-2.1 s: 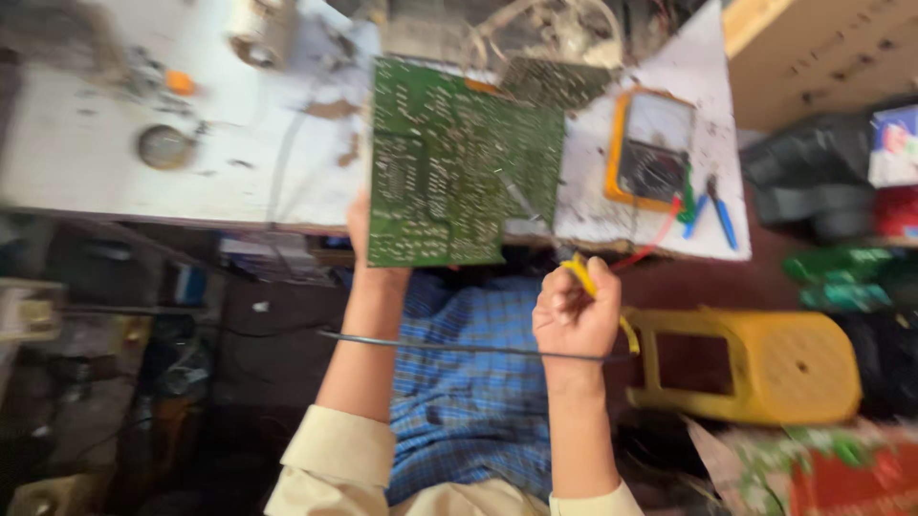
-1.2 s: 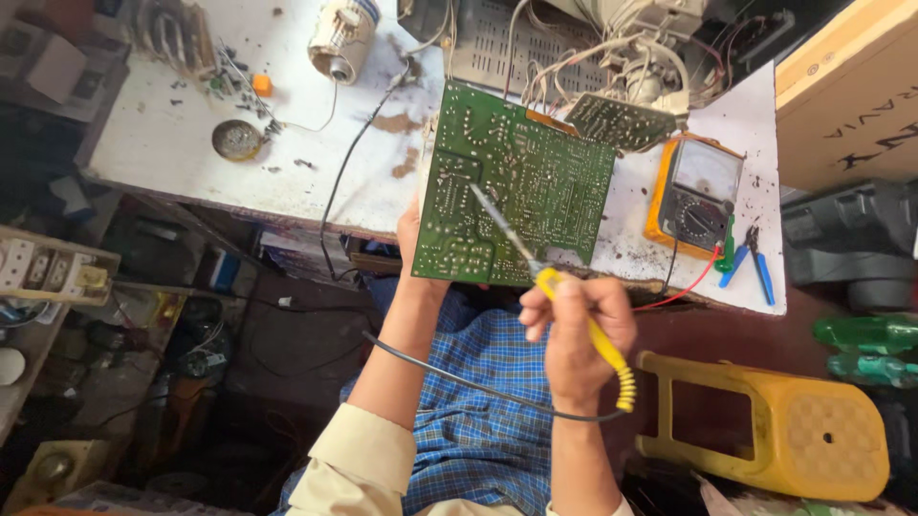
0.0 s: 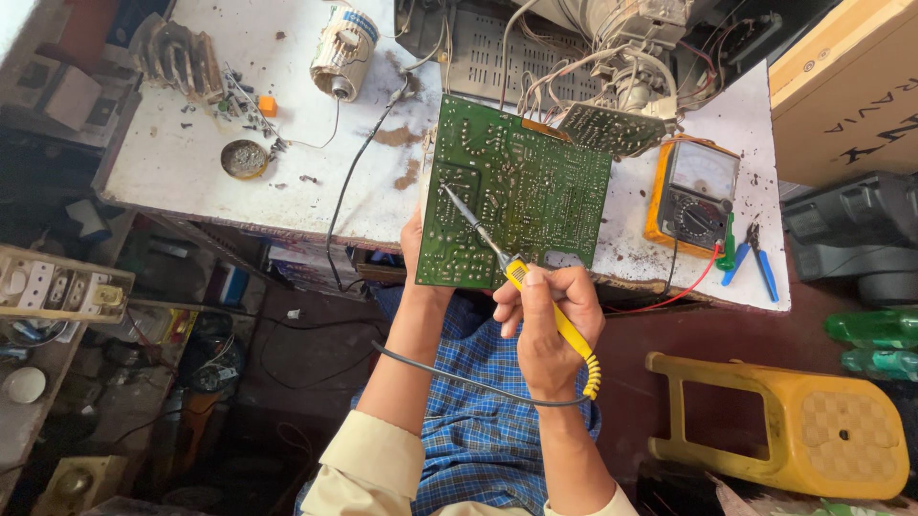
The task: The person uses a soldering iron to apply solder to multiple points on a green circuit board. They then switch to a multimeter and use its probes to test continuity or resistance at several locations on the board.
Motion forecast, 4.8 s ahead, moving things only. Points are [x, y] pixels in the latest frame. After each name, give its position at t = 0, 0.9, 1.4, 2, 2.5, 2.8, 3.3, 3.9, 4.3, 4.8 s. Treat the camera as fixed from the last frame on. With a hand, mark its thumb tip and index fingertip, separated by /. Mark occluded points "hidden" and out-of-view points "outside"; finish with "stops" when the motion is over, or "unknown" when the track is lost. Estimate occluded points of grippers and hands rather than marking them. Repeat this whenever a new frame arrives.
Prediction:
yellow soldering iron: [516, 269] [573, 288] [662, 331] [511, 272] [502, 267] [504, 267] [507, 268] [514, 272] [526, 274] [644, 315]
right hand: [537, 272]/[530, 283] [599, 290]/[590, 300] [688, 335]/[663, 340] [527, 277]/[526, 281] [516, 275]/[518, 277] [518, 273]/[519, 279] [529, 269]/[525, 283] [537, 273]/[530, 286] [554, 282]/[545, 294] [665, 316]/[644, 322]

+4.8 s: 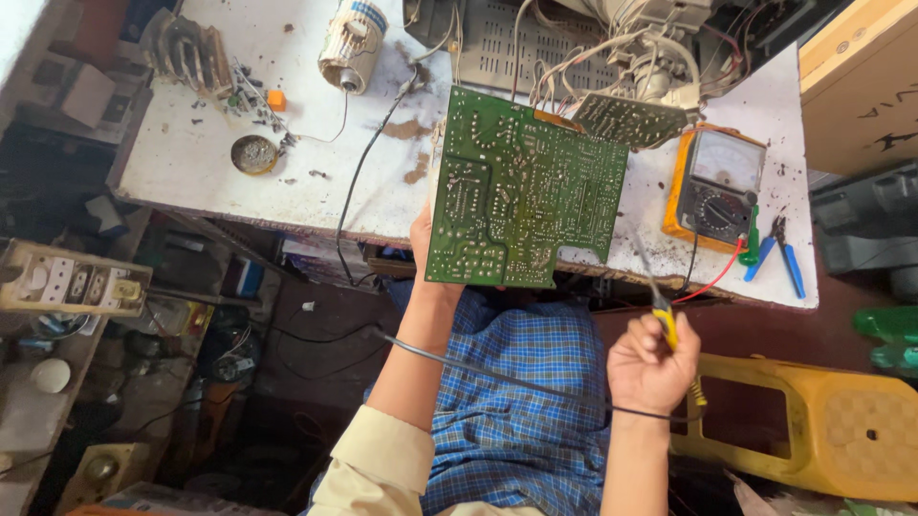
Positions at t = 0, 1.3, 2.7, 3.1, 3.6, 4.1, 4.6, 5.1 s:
yellow soldering iron: [663, 312] [523, 265] [653, 311] [553, 287] [520, 273] [527, 271] [530, 271] [555, 281]
right hand: [685, 314]/[663, 319] [545, 267]/[543, 281] [672, 309]/[658, 316] [579, 294]/[576, 305] [540, 278]/[538, 291] [549, 272]/[545, 285] [555, 272]/[549, 285] [584, 285]/[577, 297]

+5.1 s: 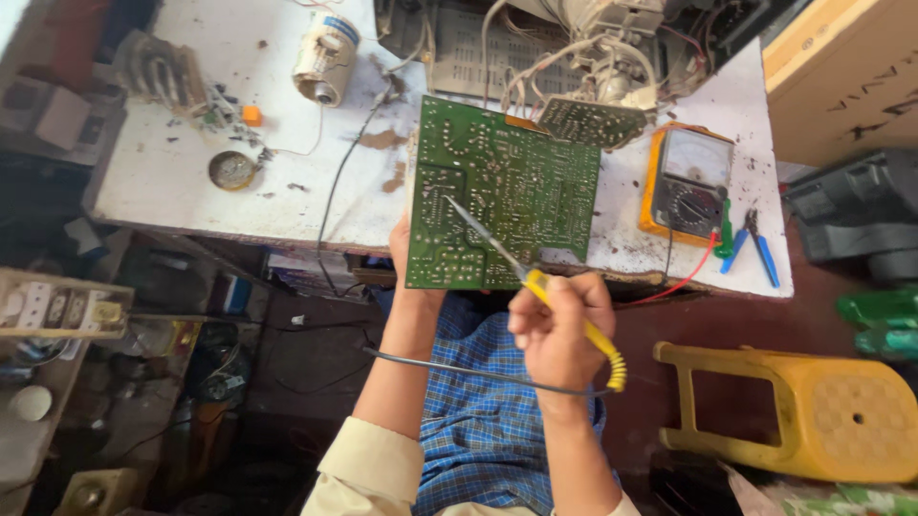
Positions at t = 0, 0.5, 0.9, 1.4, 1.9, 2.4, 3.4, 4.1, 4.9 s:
yellow soldering iron: [535, 281] [667, 326] [576, 297] [501, 272] [510, 270] [511, 271] [578, 287] [274, 164] [508, 264]
large green circuit board: [501, 195] [483, 199] [501, 193] [504, 191] [504, 192] [503, 192] [511, 188] [529, 180] [516, 187]
left hand: [419, 200]/[438, 190] [422, 208]/[433, 202] [422, 203]/[439, 190] [424, 199]/[442, 188] [422, 198]/[440, 184] [420, 198]/[440, 184] [422, 206]/[445, 191] [438, 180]/[460, 171] [428, 193]/[450, 181]
right hand: [563, 284]/[556, 296] [687, 328]/[665, 335] [604, 299]/[600, 309] [522, 274]/[521, 287] [534, 267]/[531, 285] [534, 265]/[534, 284] [604, 284]/[598, 290] [246, 150]/[269, 166] [527, 261]/[521, 275]

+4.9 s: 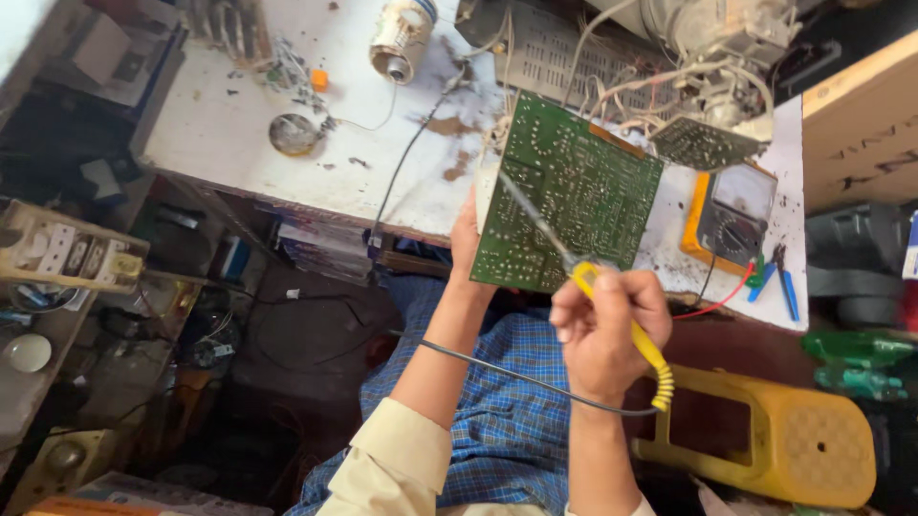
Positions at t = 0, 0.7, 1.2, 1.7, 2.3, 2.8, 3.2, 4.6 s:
yellow soldering iron: [584, 274] [574, 283] [577, 282] [578, 280] [629, 303] [652, 323] [577, 282] [656, 329]
right hand: [605, 274]/[596, 287] [595, 285]/[587, 295] [601, 282]/[590, 293] [604, 284]/[590, 293] [658, 307]/[642, 318] [678, 326]/[664, 339] [601, 283]/[589, 293] [685, 329]/[670, 345]

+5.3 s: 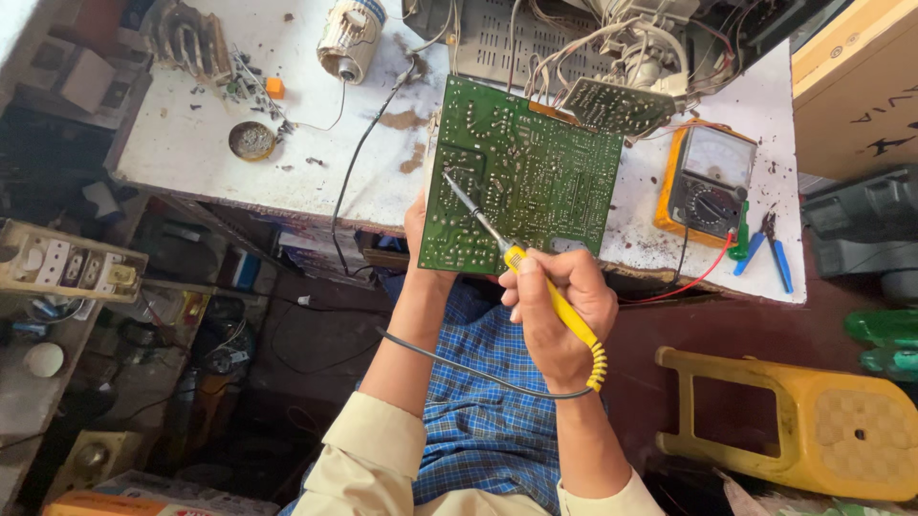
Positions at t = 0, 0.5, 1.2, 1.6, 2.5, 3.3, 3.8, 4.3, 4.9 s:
yellow soldering iron: [514, 257] [509, 257] [528, 253] [526, 255] [607, 293] [518, 262] [525, 257] [564, 279] [576, 275]
right hand: [529, 260]/[528, 262] [524, 262]/[523, 269] [552, 254]/[549, 268] [551, 254]/[546, 268] [633, 299]/[628, 308] [538, 266]/[537, 274] [549, 258]/[546, 271] [590, 288]/[585, 301] [600, 281]/[598, 286]

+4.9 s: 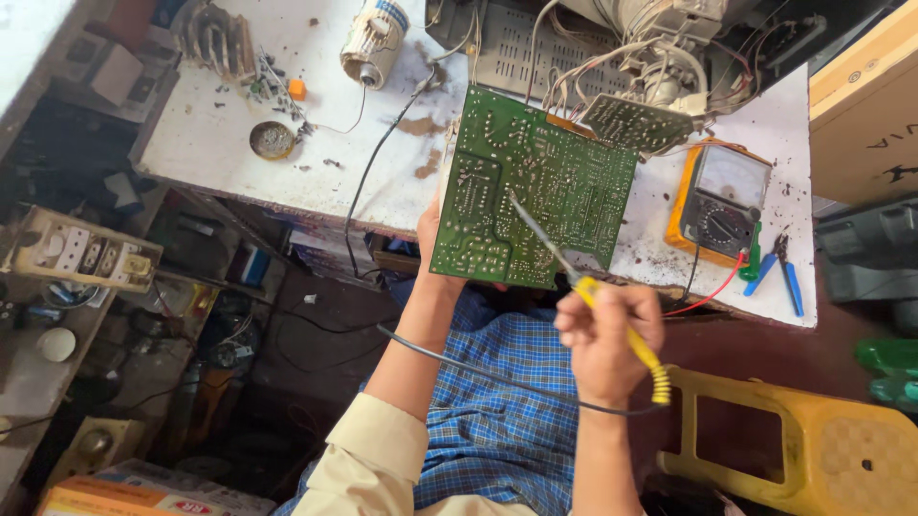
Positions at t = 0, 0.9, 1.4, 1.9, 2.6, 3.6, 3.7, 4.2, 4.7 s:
yellow soldering iron: [585, 288] [552, 301] [421, 257] [158, 119] [91, 146] stops
large green circuit board: [532, 189] [561, 185] stops
small black IC chip: hidden [439, 182] [371, 195] [304, 319] [235, 311] [209, 336] [231, 318] [273, 299] [210, 341]
left hand: [456, 193]/[467, 171] [423, 171]/[418, 169] [356, 200]/[358, 194] [291, 321]/[295, 311] [228, 309]/[233, 312] [185, 336]/[188, 346] [152, 342]/[145, 351] outside [137, 344]/[110, 313]
right hand: [609, 295]/[607, 301] [562, 321]/[558, 304] [470, 275]/[466, 250] [200, 151]/[185, 119] [239, 315]/[219, 302] [223, 327]/[223, 331] [249, 311]/[251, 321] [286, 301]/[288, 308] [229, 349]/[244, 343]

